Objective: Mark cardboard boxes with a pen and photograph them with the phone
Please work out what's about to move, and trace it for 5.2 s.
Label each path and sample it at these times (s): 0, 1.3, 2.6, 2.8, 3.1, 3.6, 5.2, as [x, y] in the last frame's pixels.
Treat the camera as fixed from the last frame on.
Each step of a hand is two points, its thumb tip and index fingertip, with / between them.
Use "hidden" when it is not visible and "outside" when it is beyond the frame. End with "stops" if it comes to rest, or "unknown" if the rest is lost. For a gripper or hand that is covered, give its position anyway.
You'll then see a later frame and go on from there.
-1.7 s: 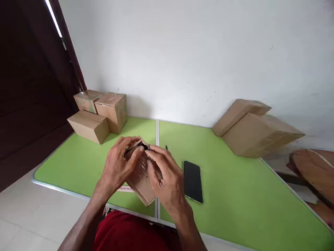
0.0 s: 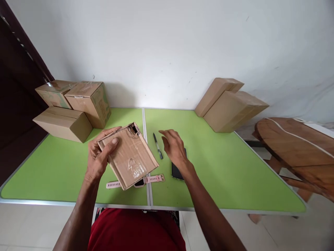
small taped cardboard box: [128, 156] [129, 161] [124, 160] [121, 160] [121, 161] [122, 161] hidden
pen: [158, 146] [162, 150] hidden [175, 136] [154, 143] [157, 146] [157, 146]
left hand: [117, 139]/[118, 131] [117, 142]/[119, 132] [109, 145]/[111, 134] [104, 144]/[107, 134] [106, 145]/[108, 135] [108, 146]/[110, 134] unknown
right hand: [163, 138]/[156, 134] [142, 140]/[138, 136] [151, 136]/[147, 138] [162, 126]/[155, 117] [149, 142]/[149, 137] [172, 153]/[184, 153] [157, 161]/[122, 169]

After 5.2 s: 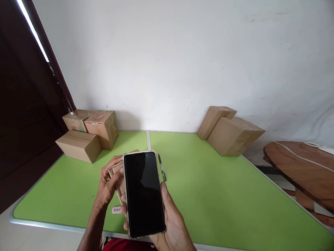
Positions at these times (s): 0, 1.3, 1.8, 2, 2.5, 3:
small taped cardboard box: hidden [137, 185] [138, 186] [137, 186] [136, 172] [146, 149]
smartphone: [144, 194] [193, 183] [185, 189] [185, 189] [188, 186] [188, 186]
right hand: [160, 179]/[131, 186] [198, 176]/[191, 179] [190, 185]/[192, 194] [192, 186]/[193, 194] [130, 207]/[154, 172] [166, 136]/[148, 143]

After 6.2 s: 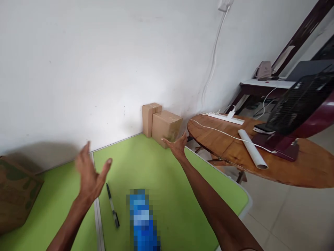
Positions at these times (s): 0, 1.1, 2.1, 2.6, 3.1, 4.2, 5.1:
wide plain cardboard box: [166, 128] [168, 153] outside outside outside outside outside
left hand: [109, 159]/[88, 143] [161, 175]/[149, 143] outside outside outside outside unknown
right hand: [160, 138]/[184, 132] [167, 173]/[168, 159] outside outside outside outside/[23, 233] unknown

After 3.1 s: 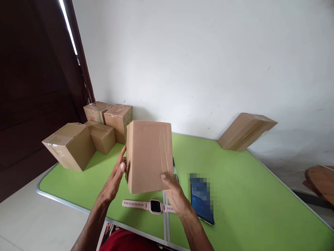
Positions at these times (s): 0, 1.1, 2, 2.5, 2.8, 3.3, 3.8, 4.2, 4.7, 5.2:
wide plain cardboard box: [149, 156] [142, 136] [144, 167] [138, 139] [143, 139] [159, 147] [151, 155] [145, 162] [149, 160] [153, 160]
left hand: [125, 163]/[127, 149] [126, 137]/[127, 140] unknown
right hand: [162, 173]/[156, 171] [182, 151]/[163, 140] [161, 169]/[156, 135] [147, 159]/[157, 120] [152, 143]/[157, 121] [143, 168]/[130, 145] [131, 162]/[122, 147] [157, 153]/[156, 131] [153, 156]/[155, 136] [158, 143]/[155, 133]

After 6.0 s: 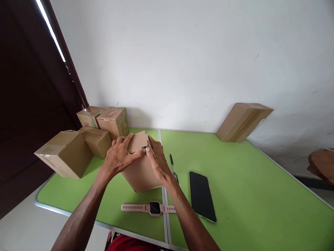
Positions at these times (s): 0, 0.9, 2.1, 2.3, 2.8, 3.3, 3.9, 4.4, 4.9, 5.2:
wide plain cardboard box: [142, 163] [140, 162] [142, 161] [142, 161] [139, 160] [138, 159] [136, 159] [138, 159] stops
pen: [173, 168] [173, 168] [172, 171] [169, 165] [157, 156] [139, 155] [138, 159] [144, 161] hidden [166, 155]
left hand: [143, 149]/[132, 135] [140, 155]/[133, 134] [142, 161]/[135, 136] [141, 161]/[134, 136] [138, 156]/[130, 134] stops
right hand: [146, 147]/[145, 134] [143, 145]/[141, 134] [168, 168]/[169, 163] [173, 162]/[175, 162] [157, 149]/[155, 148] [153, 150]/[149, 146] [148, 153]/[143, 148] [152, 154]/[147, 150] [161, 149]/[158, 145] [168, 149]/[163, 147]

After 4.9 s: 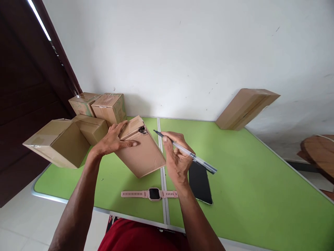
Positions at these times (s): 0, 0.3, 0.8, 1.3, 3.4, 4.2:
pen: hidden [172, 143] [171, 158] [169, 166] stops
smartphone: [200, 182] [200, 182] [200, 182] [200, 179] [179, 208] [215, 185]
left hand: [138, 143]/[129, 121] [139, 144]/[129, 121] [140, 144]/[130, 121] [131, 147]/[123, 123] [134, 163]/[122, 141] [126, 160]/[114, 142]
right hand: [163, 137]/[160, 133] [169, 137]/[163, 135] [171, 152]/[165, 148] [188, 182]/[206, 180] [199, 170]/[155, 176] [216, 176]/[217, 185]

